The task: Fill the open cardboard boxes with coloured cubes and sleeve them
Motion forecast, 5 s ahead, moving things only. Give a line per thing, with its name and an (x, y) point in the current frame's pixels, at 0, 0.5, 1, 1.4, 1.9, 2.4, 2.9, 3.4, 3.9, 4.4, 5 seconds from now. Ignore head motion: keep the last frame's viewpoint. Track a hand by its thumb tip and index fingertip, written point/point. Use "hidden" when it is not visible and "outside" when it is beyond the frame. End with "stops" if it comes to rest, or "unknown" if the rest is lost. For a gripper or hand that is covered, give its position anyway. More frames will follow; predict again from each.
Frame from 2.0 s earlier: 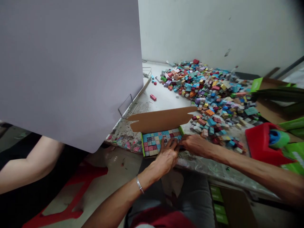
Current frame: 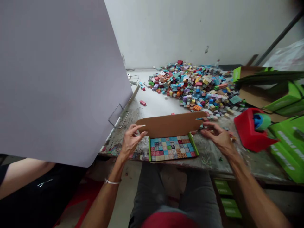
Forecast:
open green cardboard box: (171, 137) (174, 140) (152, 132) (152, 133) (155, 133) (157, 134) stops
beige and pink cube cluster: hidden hidden hidden hidden (174, 139) (145, 141) (152, 144) (154, 144) (157, 148) (154, 145) (145, 140)
left hand: (146, 132)/(144, 127) (144, 134)/(142, 134) (136, 133)/(131, 130) (194, 154)/(197, 149) (137, 147)/(136, 140) (138, 152)/(140, 143) (152, 150)/(150, 140) (153, 153)/(153, 148) (154, 153)/(153, 149) (149, 151)/(151, 144) (140, 144)/(141, 138)
right hand: (201, 131)/(202, 124) (198, 132)/(197, 128) (179, 131)/(182, 120) (206, 129)/(210, 128) (172, 142)/(173, 137) (146, 143)/(145, 137) (154, 146)/(155, 140) (155, 144)/(156, 138) (164, 149)/(160, 143) (157, 148)/(152, 141) (152, 142)/(151, 138)

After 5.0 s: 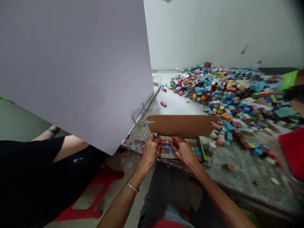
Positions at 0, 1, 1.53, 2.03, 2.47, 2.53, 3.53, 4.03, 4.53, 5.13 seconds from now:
yellow cube cluster: hidden hidden (220, 127) (220, 127) (222, 126) (222, 126) (183, 140) stops
left hand: (160, 144)/(161, 138) (174, 156)/(175, 147) (190, 169)/(196, 165) (205, 180)/(212, 178) (222, 130)/(215, 120) (222, 128)/(215, 118) (180, 154)/(181, 144) (183, 152)/(182, 145) (188, 160)/(189, 151) (184, 161)/(187, 154)
right hand: (173, 144)/(172, 139) (207, 134)/(209, 123) (252, 152)/(246, 144) (226, 132)/(226, 128) unknown

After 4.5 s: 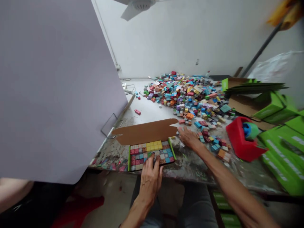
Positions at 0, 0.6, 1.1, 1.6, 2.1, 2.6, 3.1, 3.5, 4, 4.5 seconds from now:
small grey cube cluster: hidden (179, 132) (165, 144) stops
small pale cube cluster: hidden hidden (191, 145) (193, 143) (173, 146) (167, 143) stops
left hand: (160, 167)/(160, 158) (156, 169)/(158, 161) (157, 170)/(159, 163) (158, 168)/(161, 160) (161, 163)/(164, 157) (161, 163)/(165, 157) (163, 162)/(166, 154) (166, 163)/(168, 155) (167, 163)/(167, 155) (169, 163)/(167, 155)
right hand: (180, 136)/(180, 130) (178, 136)/(179, 133) (165, 145)/(170, 146) (187, 142)/(191, 141) (173, 145)/(176, 148) (169, 148)/(168, 145) (169, 144)/(169, 143) (170, 142)/(170, 144) (173, 145)/(167, 140) (189, 140)/(192, 136)

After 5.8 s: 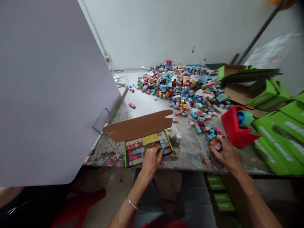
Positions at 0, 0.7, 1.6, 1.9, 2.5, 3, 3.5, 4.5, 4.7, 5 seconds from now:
orange and peach cube cluster: (216, 144) (157, 146) stops
multicoloured cube cluster: hidden hidden (187, 139) (193, 146) (195, 148) (192, 151) (193, 151) (144, 152) stops
orange and black patterned cube: (207, 160) (207, 160) hidden hidden hidden (207, 160) (193, 147) hidden hidden hidden
blue and orange cube cluster: hidden hidden hidden hidden hidden hidden hidden (184, 136) (184, 137) (195, 147)
left hand: (161, 150)/(162, 151) (147, 155)/(150, 151) (181, 161)/(183, 151) (190, 152)/(184, 137) (190, 146)/(180, 135) (195, 156)/(188, 148) (192, 159)/(192, 148) (149, 156)/(151, 148) (185, 162)/(183, 146) (191, 156)/(193, 148)
right hand: (211, 145)/(213, 140) (156, 150)/(152, 141) (185, 146)/(181, 134) (194, 154)/(194, 138) (193, 152)/(195, 141) (208, 161)/(205, 157) (198, 154)/(192, 147) (187, 142)/(180, 131) (194, 143)/(182, 131) (199, 154)/(192, 140)

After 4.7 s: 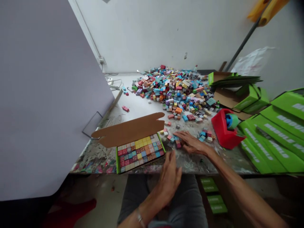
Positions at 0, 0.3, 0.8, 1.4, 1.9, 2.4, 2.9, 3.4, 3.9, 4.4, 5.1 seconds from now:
blue and orange cube cluster: (177, 141) (187, 151) (190, 154) (191, 157) (195, 158) (143, 160) (129, 159) (131, 159) (130, 160) (130, 158) (130, 156)
small pink and red cube cluster: hidden hidden (182, 153) (182, 155) (182, 160) (117, 166) (113, 166) (121, 163) (122, 162) (121, 161) (121, 159)
left hand: (178, 166)/(175, 150) (184, 160)/(186, 152) (181, 158)/(184, 158) (181, 158)/(183, 159) (181, 166)/(183, 163) (116, 170)/(119, 165) (110, 171)/(113, 164) (121, 163)/(119, 156) (121, 163)/(120, 154) (122, 163)/(122, 156) (121, 169)/(116, 156)
right hand: (186, 146)/(175, 135) (191, 157)/(184, 143) (197, 161)/(191, 148) (193, 160)/(188, 152) (194, 161)/(190, 154) (145, 167)/(141, 156) (130, 165)/(126, 158) (133, 163)/(129, 155) (129, 166)/(122, 156) (127, 165)/(124, 156) (133, 169)/(130, 153)

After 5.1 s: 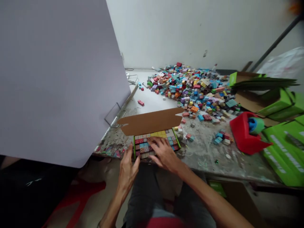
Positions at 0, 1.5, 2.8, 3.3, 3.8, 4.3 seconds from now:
blue cube cluster: (219, 138) (216, 139) (198, 153) (148, 154) (145, 155) (145, 155)
left hand: (139, 155)/(135, 143) (202, 163)/(201, 148) (192, 160)/(194, 155) (144, 158)/(146, 153) (141, 165)/(141, 155) (159, 168)/(164, 157)
right hand: (150, 157)/(148, 142) (221, 142)/(215, 133) unknown

